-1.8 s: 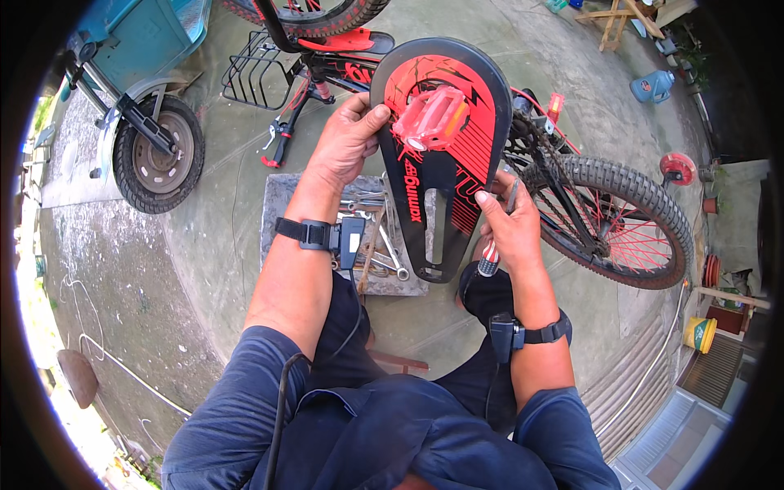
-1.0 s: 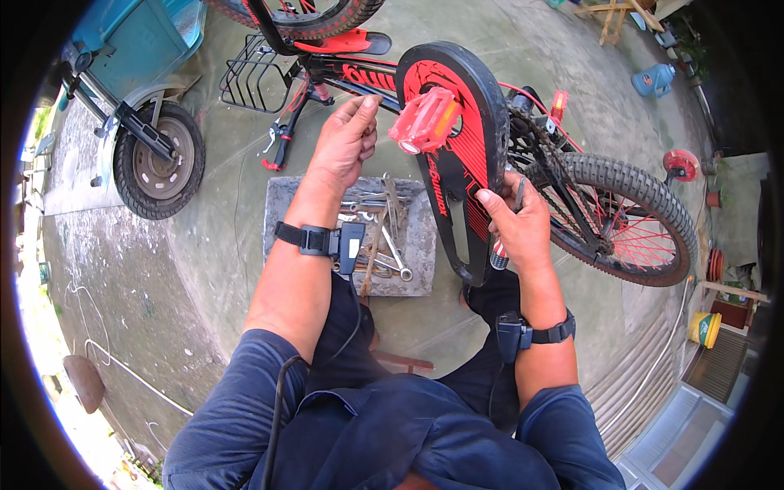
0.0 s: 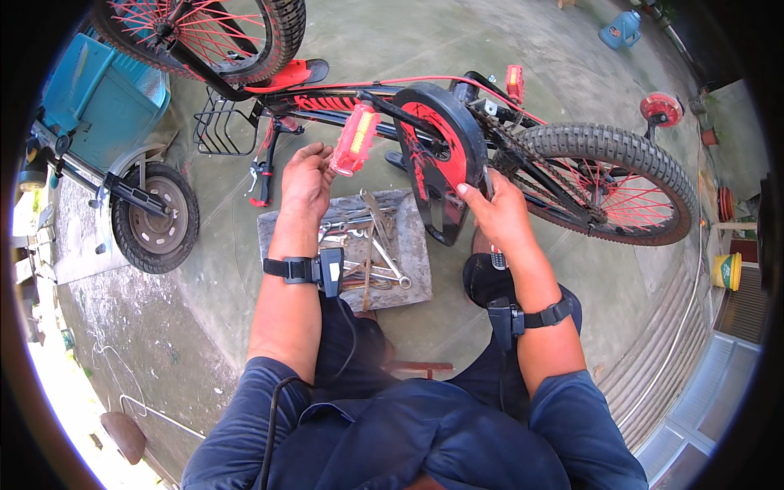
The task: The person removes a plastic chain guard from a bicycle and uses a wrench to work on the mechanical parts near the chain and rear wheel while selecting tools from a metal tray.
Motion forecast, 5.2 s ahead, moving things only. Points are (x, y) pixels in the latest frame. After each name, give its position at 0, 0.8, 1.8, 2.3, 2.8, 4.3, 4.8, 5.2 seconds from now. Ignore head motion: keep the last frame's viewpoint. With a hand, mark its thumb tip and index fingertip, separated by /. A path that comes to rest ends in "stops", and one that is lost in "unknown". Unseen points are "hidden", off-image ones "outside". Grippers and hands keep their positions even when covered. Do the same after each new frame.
screwdriver with stars-and-stripes handle: (497, 251) (487, 241) (633, 415) (546, 396) (520, 407) (499, 370) stops
left hand: (320, 151)/(324, 142) (376, 186)/(377, 181) (486, 359)/(481, 318) (456, 335)/(454, 309) (464, 337)/(463, 319) (326, 303)/(325, 282) (258, 266)/(260, 257) (290, 278)/(293, 274)
right hand: (465, 188)/(466, 179) (451, 234)/(456, 209) (642, 341)/(642, 327) (545, 359)/(544, 354) (519, 373)/(518, 370) (593, 320)/(593, 313) (618, 269)/(618, 251) (527, 220)/(522, 204)

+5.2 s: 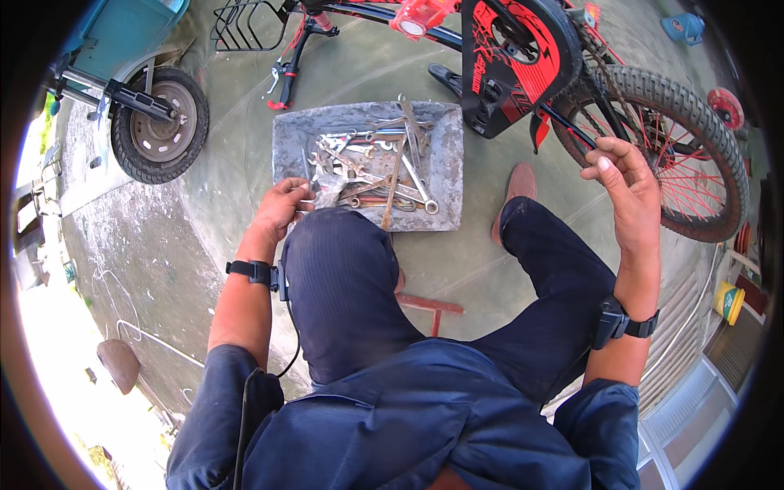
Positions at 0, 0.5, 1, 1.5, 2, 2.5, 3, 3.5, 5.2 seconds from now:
crumpled dirty rag: (326, 191) (326, 191) (333, 181) (328, 194) (306, 192) (306, 192) (306, 171) (305, 179) (308, 193)
left hand: (305, 186)/(309, 183) (325, 188)/(328, 185) (336, 195)/(337, 192) (334, 180)/(335, 178) (357, 195)/(356, 185) (364, 212)/(363, 201) (315, 201)/(312, 192) (328, 203)/(323, 200) (343, 190)/(342, 177)
right hand: (602, 160)/(597, 142) (587, 137)/(583, 124) (584, 136)/(581, 124) (578, 134)/(574, 123) unknown

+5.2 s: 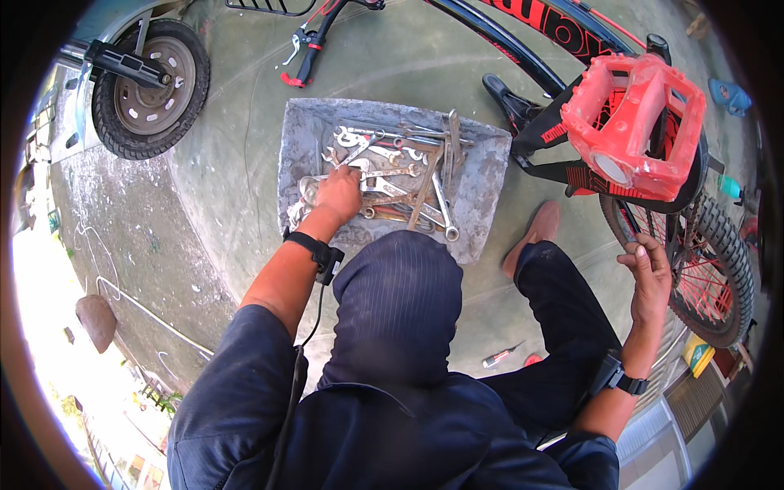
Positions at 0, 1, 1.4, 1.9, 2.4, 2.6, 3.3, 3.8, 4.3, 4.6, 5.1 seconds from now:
red bicycle pedal: (635, 125) (635, 125) (613, 97) (630, 102) stops
rusty open-end wrench: hidden hidden hidden hidden hidden hidden hidden (343, 165) (321, 181) (284, 154) outside
left hand: (356, 192)/(357, 175) (431, 71)/(435, 59) (588, 8)/(593, 45) outside/(611, 46) (445, 51)/(449, 52) (378, 107)/(380, 113) (363, 193)/(367, 181) (367, 194)/(364, 186) (315, 189)/(308, 189) (259, 122)/(267, 122) outside
right hand: (641, 248)/(637, 235) (627, 256)/(627, 239) (621, 278)/(622, 257) (622, 299)/(626, 276) (622, 302)/(623, 281) (617, 295)/(618, 276) (610, 264)/(609, 246) (608, 259)/(605, 242) (611, 258)/(608, 241) (615, 256)/(611, 236) (580, 276)/(575, 241)

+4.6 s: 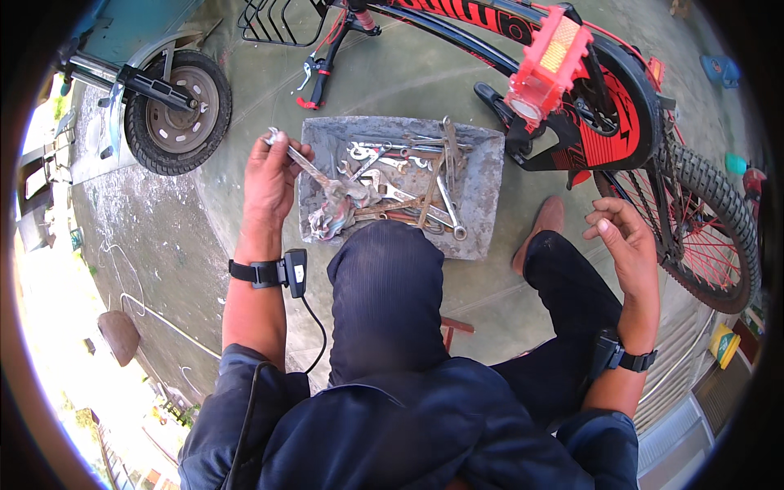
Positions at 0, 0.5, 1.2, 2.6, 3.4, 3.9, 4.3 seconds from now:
red bicycle pedal: (549, 66) (549, 66) (549, 66) (549, 66) (466, 68) (500, 95) (518, 98)
rusty open-end wrench: (303, 163) outside outside outside (460, 3) (471, 23) (491, 43)
left hand: (280, 135)/(287, 135) outside outside outside (495, 14)/outside (512, 35)/(488, 16) (524, 89)/(525, 71)
right hand: (601, 221)/(597, 205) (554, 230)/(547, 202) (569, 261)/(564, 231) (544, 136)/(488, 104) (581, 57)/(522, 51) (637, 108)/(563, 79) (657, 119)/(580, 89)

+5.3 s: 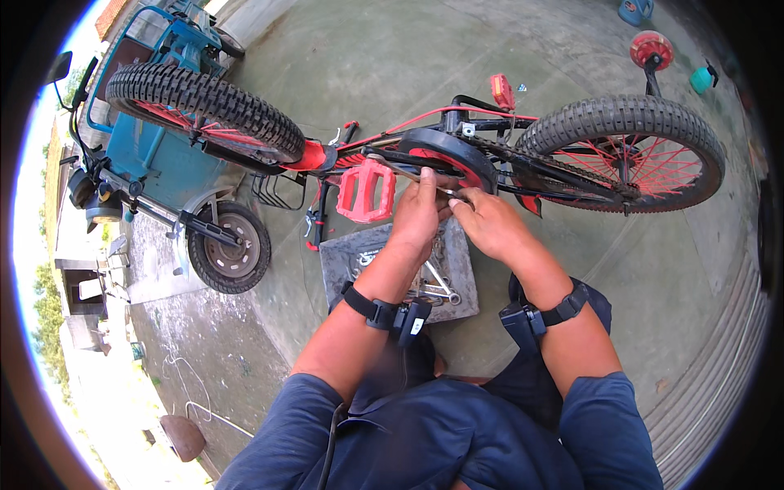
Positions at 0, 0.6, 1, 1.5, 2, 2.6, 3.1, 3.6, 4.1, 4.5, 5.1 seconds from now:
rusty open-end wrench: (414, 175) (407, 178) (413, 180) (416, 179) (375, 151) (325, 151) (342, 150) (333, 148) (318, 155) (331, 182) (420, 177)
left hand: (426, 171)/(451, 181) (416, 170)/(450, 178) (408, 216)/(391, 202) (374, 186)/(374, 186) (378, 190)/(346, 179) (363, 182)/(346, 173) (357, 181)/(348, 170) (353, 161)/(314, 144) (294, 129)/(296, 137) (343, 176)/(360, 176) (407, 183)/(432, 183)
right hand: (456, 200)/(464, 201) (444, 194)/(450, 191) (444, 192)/(445, 192) (444, 188)/(450, 191) (358, 158)/(378, 150) (342, 164)/(335, 151) (390, 181)/(411, 150) (377, 196)/(372, 192) (377, 201)/(367, 192) (385, 197)/(373, 191) (389, 197)/(371, 189)

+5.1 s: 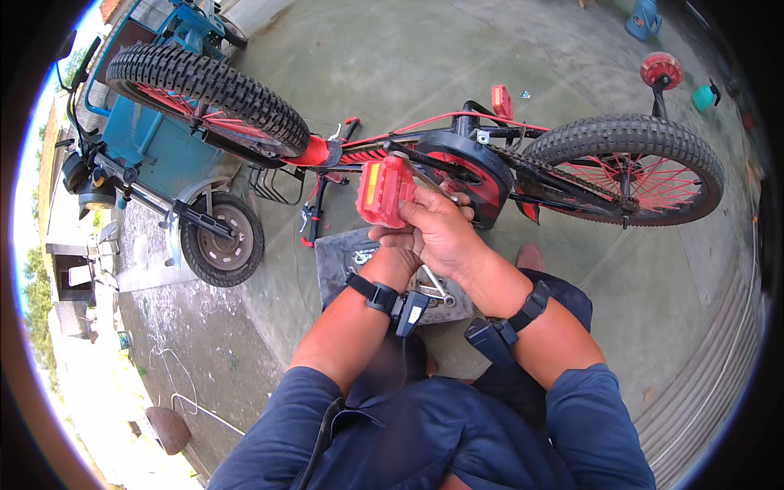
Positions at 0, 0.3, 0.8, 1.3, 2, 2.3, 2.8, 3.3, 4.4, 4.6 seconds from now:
red bicycle pedal: (386, 191) (390, 190) (394, 187) (383, 188) (380, 187) (379, 189) (402, 199) (424, 186) (415, 191) (414, 192)
rusty open-end wrench: (426, 179) (428, 177) (434, 179) (428, 178) (436, 154) (409, 142) (362, 125) (403, 120) (344, 131) (367, 164)
left hand: (414, 184)/(438, 186) (434, 183)/(463, 189) (437, 179)/(458, 193) (393, 182)/(369, 155) (393, 193)/(369, 160) (399, 193)/(375, 167) (393, 158)/(388, 145) (427, 124)/(395, 152) (357, 117)/(357, 127) (358, 150)/(381, 149)
right hand: (399, 199)/(380, 189) (412, 206)/(400, 205) (450, 206)/(453, 197) (452, 205)/(459, 206) (486, 158)/(497, 156) (335, 124)/(354, 108) (386, 145)/(367, 119) (418, 199)/(406, 186) (420, 183)/(397, 184) (430, 184)/(400, 180)

